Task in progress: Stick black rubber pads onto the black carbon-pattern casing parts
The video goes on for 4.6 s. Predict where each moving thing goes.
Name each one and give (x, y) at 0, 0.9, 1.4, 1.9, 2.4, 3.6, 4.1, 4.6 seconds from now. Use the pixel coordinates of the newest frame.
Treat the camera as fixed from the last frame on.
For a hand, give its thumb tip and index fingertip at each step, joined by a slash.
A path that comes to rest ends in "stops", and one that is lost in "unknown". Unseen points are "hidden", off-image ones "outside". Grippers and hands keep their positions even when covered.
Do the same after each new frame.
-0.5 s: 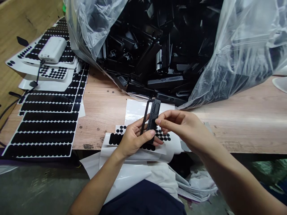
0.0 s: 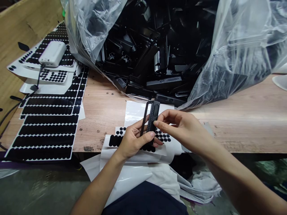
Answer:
black carbon-pattern casing: (151, 121) (127, 114) (139, 122) (141, 124) (140, 124) (137, 124) (130, 115) (129, 111)
black carbon-pattern casing: (164, 83) (164, 83) (164, 83) (164, 83) (164, 83) (161, 84) (150, 127) (139, 121)
left hand: (158, 132)/(156, 119) (126, 113)/(132, 120) (135, 119)/(143, 126) (140, 123)/(147, 130) (139, 123)/(147, 130) (139, 123)/(144, 127) (128, 113)/(141, 121) (135, 117)/(139, 119)
right hand: (149, 122)/(158, 125) (157, 141)/(154, 137) (163, 142)/(166, 147) (149, 110)/(153, 113) (147, 109)/(151, 111) (160, 85)/(167, 78) (157, 110)/(151, 107) (158, 126)/(157, 129)

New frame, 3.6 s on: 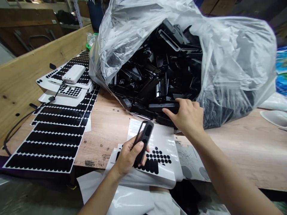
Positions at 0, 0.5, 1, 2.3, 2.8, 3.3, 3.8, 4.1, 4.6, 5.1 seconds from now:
black carbon-pattern casing: (142, 142) (136, 133) (136, 129) (135, 130) (135, 130) (136, 131) (140, 133) stops
black carbon-pattern casing: (164, 107) (155, 147) (145, 139) (143, 142) (143, 142) (145, 143) (147, 147) stops
oblong black rubber pad: hidden hidden hidden hidden hidden hidden (164, 140) (154, 137) (152, 136) (151, 136)
left hand: (145, 142)/(147, 145) (135, 131)/(145, 139) (141, 135)/(144, 137) (144, 140)/(142, 133) (144, 140)/(141, 134) (146, 142)/(142, 135) (146, 144)/(144, 138) stops
right hand: (163, 109)/(169, 103) (161, 132)/(156, 128) (161, 146)/(160, 150) (143, 142)/(149, 145) (144, 142)/(148, 145) (152, 139)/(156, 141) (166, 137)/(167, 138) (157, 133)/(159, 137) (155, 133)/(158, 135) (156, 133)/(156, 134)

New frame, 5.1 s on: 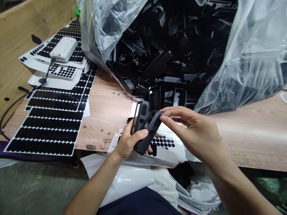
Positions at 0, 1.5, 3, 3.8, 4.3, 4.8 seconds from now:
black carbon-pattern casing: (141, 116) (134, 117) (135, 114) (134, 113) stops
black carbon-pattern casing: (148, 132) (139, 121) (142, 121) (140, 120) (141, 120) (142, 115)
black carbon-pattern casing: hidden (161, 124) (148, 128) (146, 127) (148, 127) (145, 128)
left hand: (150, 129)/(147, 123) (144, 121)/(147, 124) (148, 124)/(145, 124) (146, 124)/(146, 124) (148, 124)/(146, 124) (144, 123)/(149, 127)
right hand: (161, 117)/(161, 118) (167, 123)/(158, 123) (157, 130)/(159, 132) (147, 124)/(153, 130) (152, 125)/(157, 128) (164, 117)/(165, 120)

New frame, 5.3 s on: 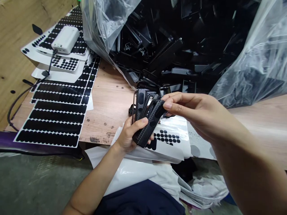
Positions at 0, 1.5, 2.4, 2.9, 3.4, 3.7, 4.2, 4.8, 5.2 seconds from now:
black carbon-pattern casing: (170, 99) (170, 99) (170, 99) (174, 95) (144, 119) (150, 116) (148, 121) (148, 118) (145, 118)
black carbon-pattern casing: (189, 87) (189, 87) (189, 87) (189, 83) (171, 121) (184, 96) (175, 114) stops
left hand: (148, 116)/(152, 122) (153, 120)/(153, 126) (142, 109)/(150, 115) (143, 111)/(150, 116) (154, 122)/(158, 114) (155, 122)/(158, 133) (149, 116)/(149, 119) (146, 113)/(152, 116) (146, 115)/(148, 119)
right hand: (160, 106)/(164, 110) (158, 107)/(167, 84) (208, 173)/(200, 160) (169, 102)/(173, 97) (176, 114)/(156, 120) (180, 103)/(195, 83) (167, 124)/(165, 130) (166, 124)/(169, 128) (146, 117)/(153, 122)

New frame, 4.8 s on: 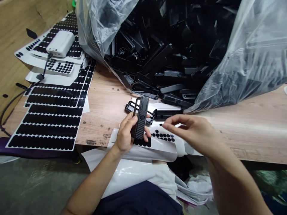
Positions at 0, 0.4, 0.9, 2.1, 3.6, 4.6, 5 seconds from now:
left hand: (140, 114)/(146, 117) (140, 115)/(142, 119) (141, 115)/(142, 119) (137, 115)/(145, 119) (139, 117)/(143, 122) stops
right hand: (159, 123)/(162, 127) (139, 117)/(147, 123) (139, 116)/(147, 122) (153, 137)/(152, 139) (147, 107)/(152, 111) (151, 107)/(151, 106) (154, 100)/(150, 99)

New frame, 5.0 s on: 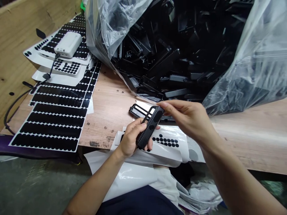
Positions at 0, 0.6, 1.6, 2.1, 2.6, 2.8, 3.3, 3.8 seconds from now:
black carbon-pattern casing: (149, 127) (147, 125) (143, 122) (141, 123) (140, 122) (141, 122) (139, 120) (135, 119)
black carbon-pattern casing: (168, 118) (176, 125) (150, 126) (148, 128) (147, 127) (147, 127) (148, 126) (144, 128)
left hand: (147, 122)/(149, 127) (150, 118)/(152, 121) (147, 118)/(147, 117) (147, 119)/(146, 115) (146, 120)/(146, 114) (146, 120)/(145, 114) (156, 120)/(144, 113) (147, 120)/(144, 115)
right hand: (162, 104)/(157, 103) (179, 111)/(177, 109) (164, 134)/(163, 140) (154, 125)/(159, 132) (149, 123)/(153, 130) (149, 122)/(153, 128) (154, 121)/(156, 121) (209, 130)/(198, 130)

